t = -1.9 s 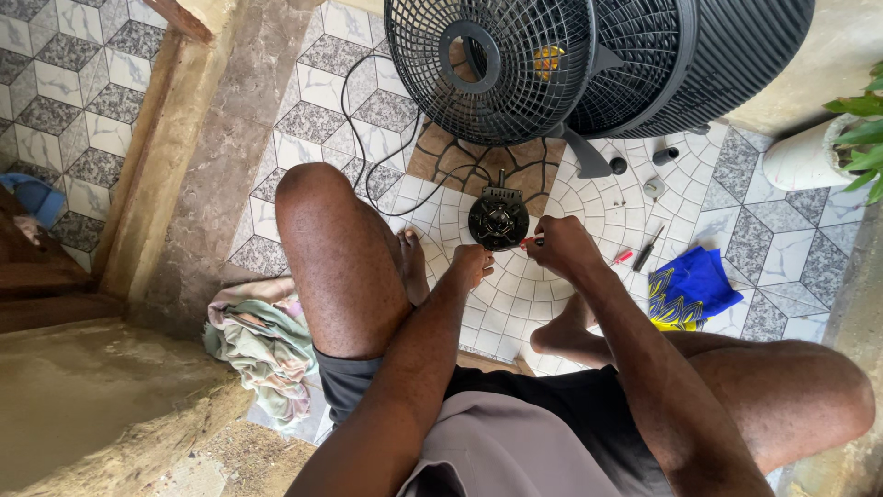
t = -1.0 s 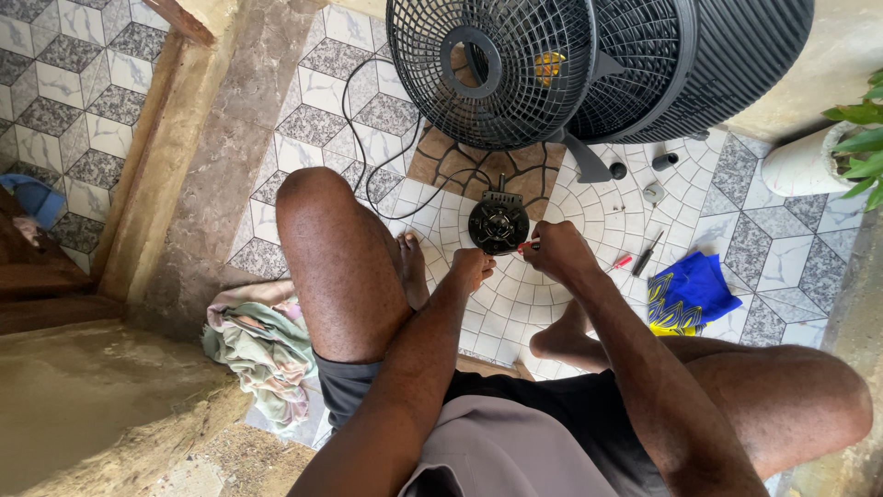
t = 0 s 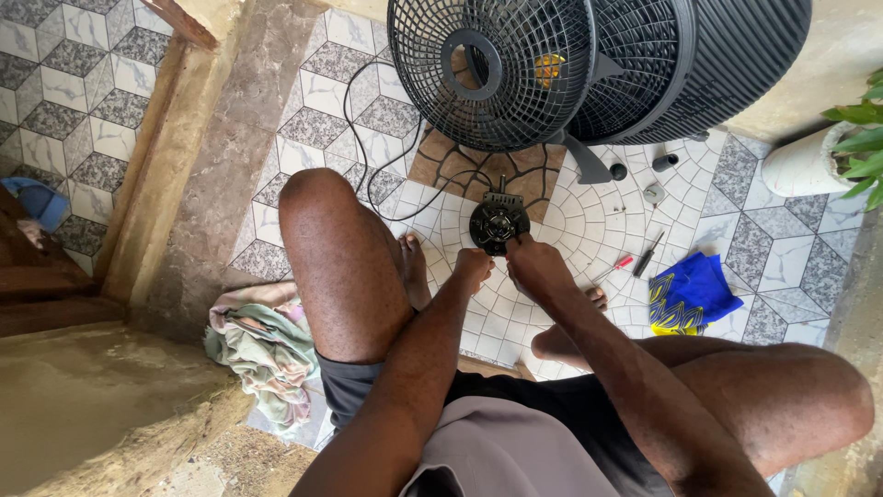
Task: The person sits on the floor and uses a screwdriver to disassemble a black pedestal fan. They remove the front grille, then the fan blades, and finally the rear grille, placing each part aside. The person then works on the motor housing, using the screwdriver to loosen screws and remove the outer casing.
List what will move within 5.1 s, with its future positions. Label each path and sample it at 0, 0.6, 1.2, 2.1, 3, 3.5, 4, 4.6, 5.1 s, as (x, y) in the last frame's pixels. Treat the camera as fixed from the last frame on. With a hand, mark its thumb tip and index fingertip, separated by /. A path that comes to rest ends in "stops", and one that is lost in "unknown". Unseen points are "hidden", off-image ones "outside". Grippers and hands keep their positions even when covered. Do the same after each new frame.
left hand: (488, 254)/(493, 254) (514, 260)/(513, 259) (512, 260)/(511, 260) (506, 261)/(509, 262) (505, 257)/(510, 256) (505, 258)/(507, 261) (501, 260)/(501, 261) stops
right hand: (516, 262)/(519, 253) (504, 263)/(508, 259) (510, 267)/(511, 265) (510, 268)/(516, 260) (522, 270)/(512, 257) (506, 269)/(523, 259) (500, 274)/(520, 257) (525, 267)/(508, 255) (502, 268)/(531, 274)

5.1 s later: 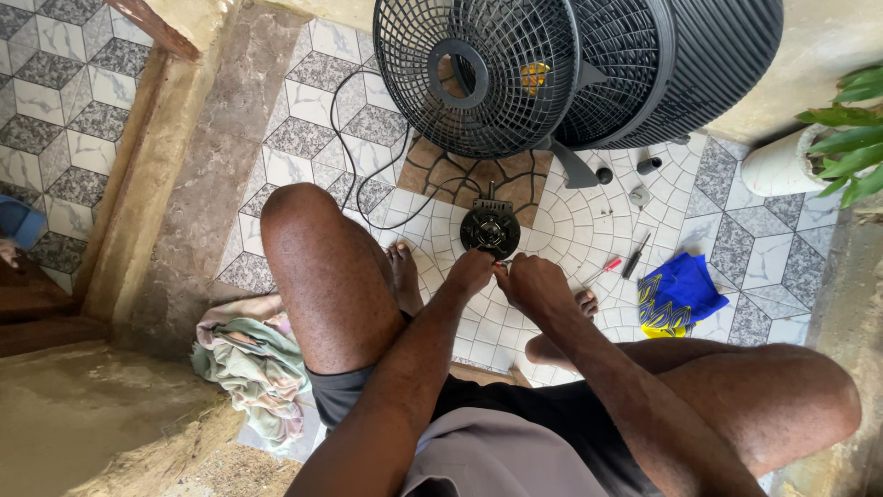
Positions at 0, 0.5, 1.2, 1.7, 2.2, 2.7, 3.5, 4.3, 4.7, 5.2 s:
right hand: (493, 275)/(522, 280) (517, 277)/(507, 264) (497, 277)/(512, 265) (509, 269)/(524, 262) (503, 282)/(515, 261) (495, 276)/(519, 250) (506, 276)/(514, 256) (490, 275)/(518, 273) (510, 270)/(508, 253) (502, 274)/(506, 257)

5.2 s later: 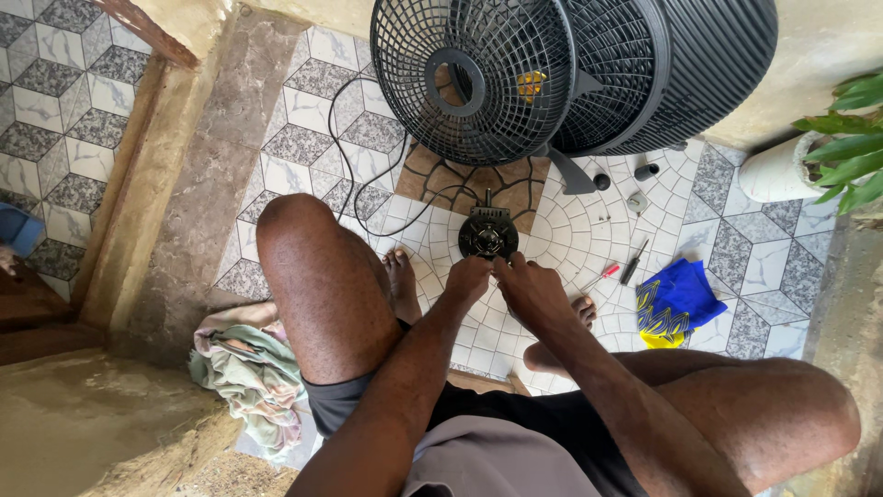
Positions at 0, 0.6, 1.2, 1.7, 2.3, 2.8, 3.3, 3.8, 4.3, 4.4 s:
screwdriver with stars-and-stripes handle: (501, 269) (508, 266) (531, 216) (514, 206) (510, 208) (503, 216) (506, 220) (504, 215) stops
left hand: (486, 273)/(490, 273) (496, 270)/(499, 267) (525, 222)/(522, 224) (506, 217)/(505, 216) (501, 221)/(502, 218) (499, 227)/(503, 218) (501, 230)/(507, 219) (502, 222)/(505, 214) (502, 227)/(502, 227) (505, 230)/(508, 224)
right hand: (499, 282)/(503, 265) (507, 277)/(521, 268) (529, 225)/(547, 205) (508, 209)/(529, 195) (502, 211)/(522, 198) (503, 226)/(500, 207) (510, 235)/(500, 206) (517, 219)/(516, 200) (491, 206)/(527, 214) (492, 211)/(522, 215)

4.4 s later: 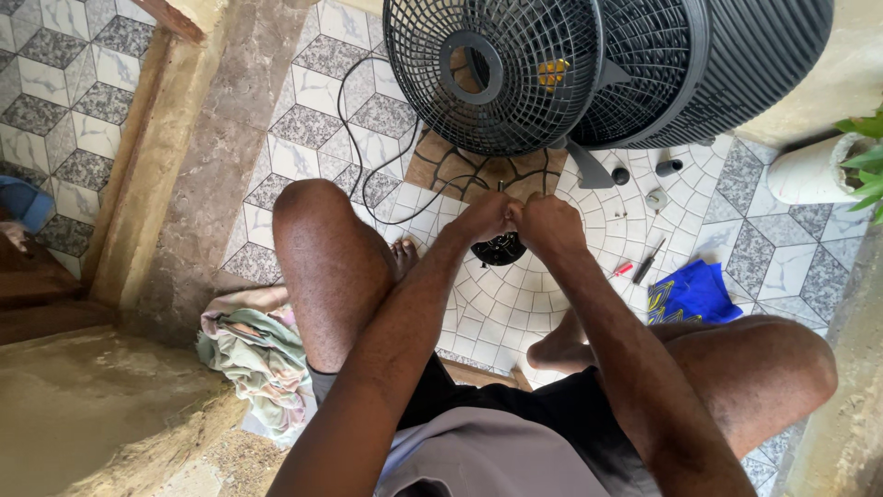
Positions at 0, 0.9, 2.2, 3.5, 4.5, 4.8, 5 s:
right hand: (507, 209)/(537, 214) (524, 227)/(527, 210) (515, 220)/(538, 218) (514, 222)/(535, 214) (509, 221)/(532, 203) (523, 224)/(516, 209) (520, 231)/(515, 207)

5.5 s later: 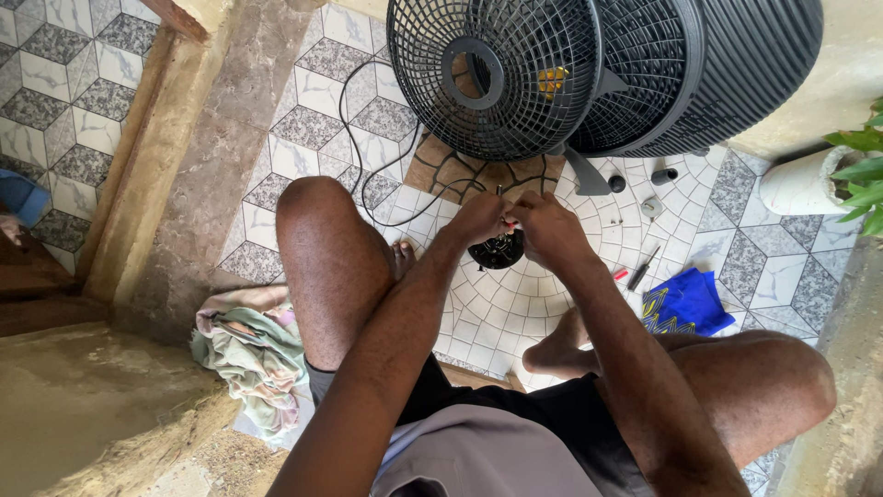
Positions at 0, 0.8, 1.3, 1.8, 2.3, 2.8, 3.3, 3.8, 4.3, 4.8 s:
screwdriver with stars-and-stripes handle: (512, 221) (515, 217) (510, 221) (512, 217) (511, 220) (520, 213) stops
left hand: (510, 232)/(510, 221) (508, 226)/(509, 220) (514, 233)/(518, 220) (518, 228)/(516, 218) (511, 232)/(514, 220) (510, 222)/(515, 213) (471, 223)/(486, 198) (485, 228)/(486, 214) (478, 210)/(481, 203) (476, 175)/(474, 162)
right hand: (527, 229)/(508, 215) (505, 223)/(533, 212) (518, 232)/(506, 215) (524, 228)/(513, 210) (520, 231)/(511, 208) (524, 219)/(534, 203) (528, 216)/(535, 201) (537, 213)/(541, 198) (548, 215)/(556, 197) (531, 222)/(529, 214)

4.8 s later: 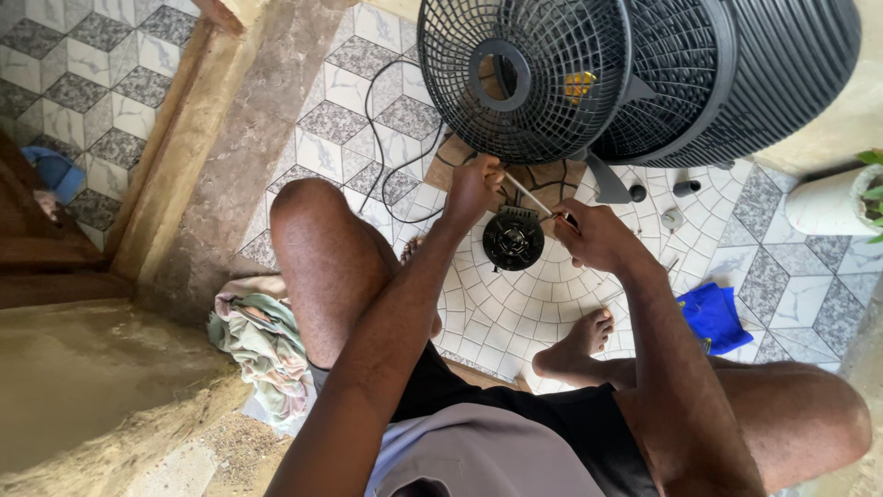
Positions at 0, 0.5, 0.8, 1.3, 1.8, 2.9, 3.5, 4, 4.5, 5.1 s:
screwdriver with stars-and-stripes handle: (550, 214) (520, 188) (501, 197) (488, 208) (483, 212) (533, 205) (542, 205) (537, 232) stops
left hand: (500, 176)/(499, 163) (489, 141)/(480, 140) (442, 160)/(450, 165) (443, 222)/(446, 222) (445, 231)/(447, 229) (495, 182)/(501, 171) (531, 222)/(526, 217) (529, 243)/(532, 238) (526, 244)/(523, 243) (524, 249)/(526, 244)
right hand: (555, 224)/(553, 217) (522, 204)/(521, 194) (500, 206)/(503, 204) (484, 213)/(489, 212) (479, 218)/(485, 220) (534, 212)/(537, 209) (557, 198)/(567, 184) (532, 235)/(554, 226) (526, 245)/(546, 237) (525, 245)/(547, 238)

